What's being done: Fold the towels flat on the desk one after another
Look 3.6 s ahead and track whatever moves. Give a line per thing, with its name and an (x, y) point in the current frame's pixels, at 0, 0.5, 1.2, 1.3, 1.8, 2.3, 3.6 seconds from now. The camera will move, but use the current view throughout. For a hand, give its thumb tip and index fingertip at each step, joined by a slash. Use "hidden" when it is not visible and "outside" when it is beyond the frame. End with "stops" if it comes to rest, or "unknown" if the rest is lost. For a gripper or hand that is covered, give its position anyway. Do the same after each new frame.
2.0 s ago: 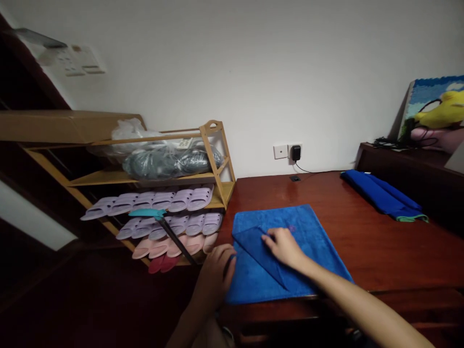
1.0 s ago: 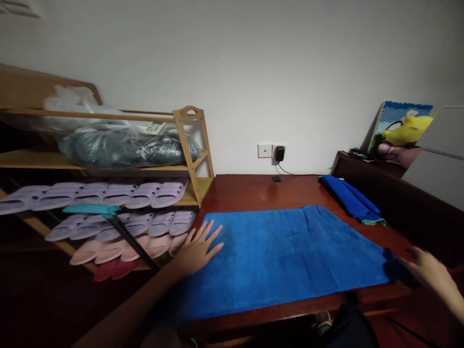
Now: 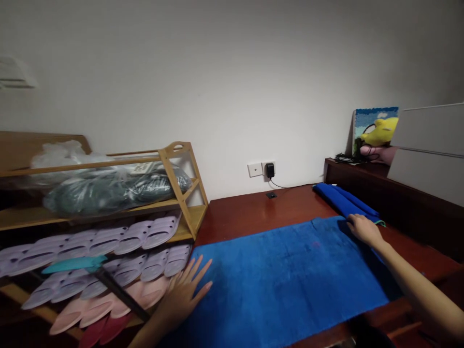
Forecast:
light blue stained towel: (286, 280) (293, 270) (292, 277) (293, 280) (293, 279) (292, 273) (291, 275)
left hand: (209, 283)/(211, 261) (208, 283)/(210, 261) (209, 283)/(211, 261) (209, 283)/(212, 260) (205, 295)/(209, 269) (212, 290)/(216, 265) (205, 322)/(210, 285)
right hand: (349, 224)/(348, 220) (358, 210)/(356, 208) (344, 231)/(338, 223) (345, 231)/(340, 222) (349, 238)/(345, 225) (339, 227)/(335, 218) (383, 273)/(371, 249)

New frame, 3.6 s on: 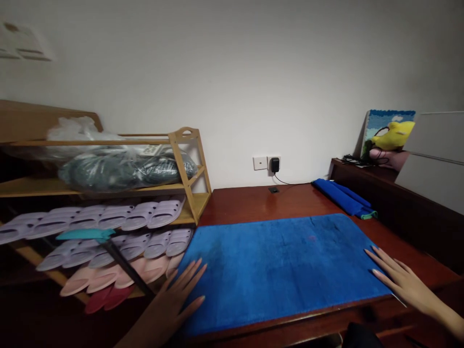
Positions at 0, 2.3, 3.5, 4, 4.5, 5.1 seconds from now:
light blue stained towel: (286, 268) (288, 265) (293, 268) (298, 265) (296, 257) (287, 262)
left hand: (201, 301)/(208, 268) (253, 235)/(254, 219) (283, 215)/(281, 214) (284, 210)/(283, 209) (267, 212)/(270, 206) (248, 204)/(249, 203)
right hand: (377, 275)/(367, 251) (283, 317)/(276, 289) unknown

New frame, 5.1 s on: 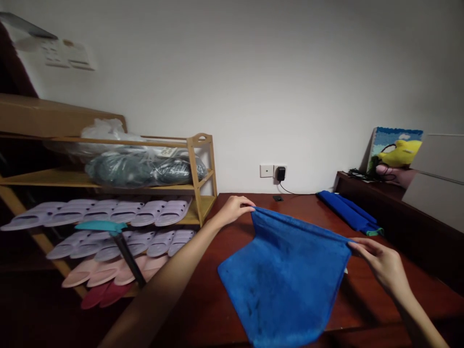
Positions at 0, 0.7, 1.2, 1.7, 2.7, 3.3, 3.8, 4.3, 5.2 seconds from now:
light blue stained towel: (290, 271) (299, 266) (311, 273) (292, 296) (269, 288) (266, 268) (269, 286) (265, 276) (268, 268)
left hand: (255, 209)/(257, 208) (235, 196)/(235, 198) (210, 190)/(212, 194) unknown
right hand: (353, 245)/(351, 242) (375, 226)/(373, 219) unknown

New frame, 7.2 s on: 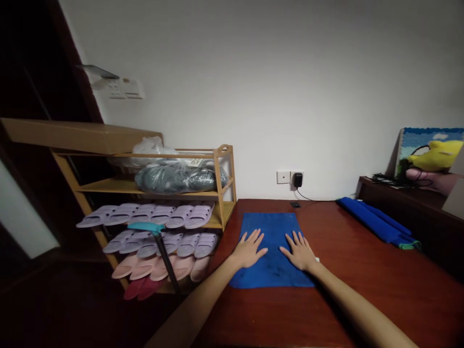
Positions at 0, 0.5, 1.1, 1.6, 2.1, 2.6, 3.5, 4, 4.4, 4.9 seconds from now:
light blue stained towel: (273, 248) (268, 238) (260, 221) stops
royal blue towel: (373, 222) (373, 222) (373, 222) (373, 222) (373, 222) (370, 219) (342, 284) (341, 296) (339, 292) (337, 298)
left hand: (268, 250)/(265, 235) (261, 249)/(256, 235) (254, 230)/(250, 220) unknown

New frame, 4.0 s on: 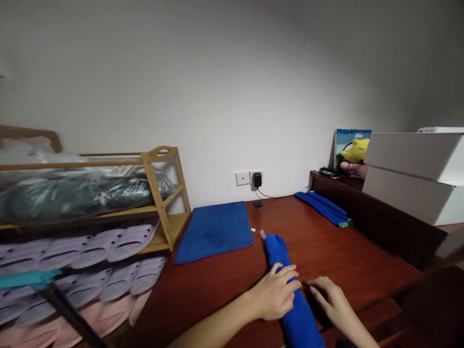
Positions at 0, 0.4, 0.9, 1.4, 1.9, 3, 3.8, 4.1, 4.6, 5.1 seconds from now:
royal blue towel: (291, 293) (288, 291) (290, 295) (295, 298) (304, 286) (288, 314) (266, 311) (255, 319) (252, 307) (238, 324)
left hand: (295, 300)/(304, 288) (284, 287)/(294, 277) (279, 252)/(288, 253) (280, 246)/(282, 247) (282, 237)/(287, 237) (270, 300)/(264, 268) (239, 320)/(240, 283) (222, 325)/(229, 286) (217, 319)/(223, 283) (219, 302)/(220, 272)
right hand: (310, 286)/(305, 286) (296, 316)/(295, 291) (304, 329)/(304, 299) (312, 325)/(311, 315) (316, 331)/(310, 311) (325, 303)/(313, 288) (306, 297)/(291, 281) (300, 290)/(290, 274) (301, 272)/(295, 261) (271, 291)/(267, 260)

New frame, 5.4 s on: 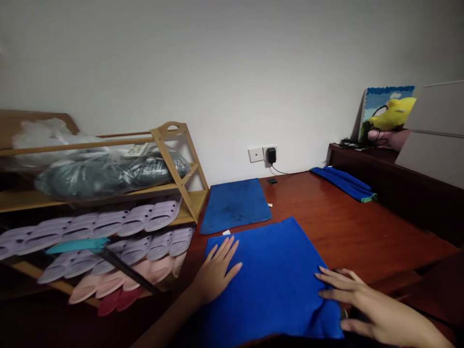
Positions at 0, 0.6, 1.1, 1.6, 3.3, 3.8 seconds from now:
royal blue towel: (267, 280) (266, 276) (263, 267) (256, 260) (260, 255) (261, 268)
left hand: (239, 264)/(239, 242) (214, 241)/(215, 237) (210, 238)/(210, 238) (207, 223)/(210, 218) (210, 262)/(206, 265) (216, 271)/(218, 251)
right hand: (348, 326)/(323, 294) (293, 220)/(295, 221) (292, 218)/(291, 216) (279, 210)/(281, 203) (203, 250)/(207, 254) (282, 220)/(280, 224)

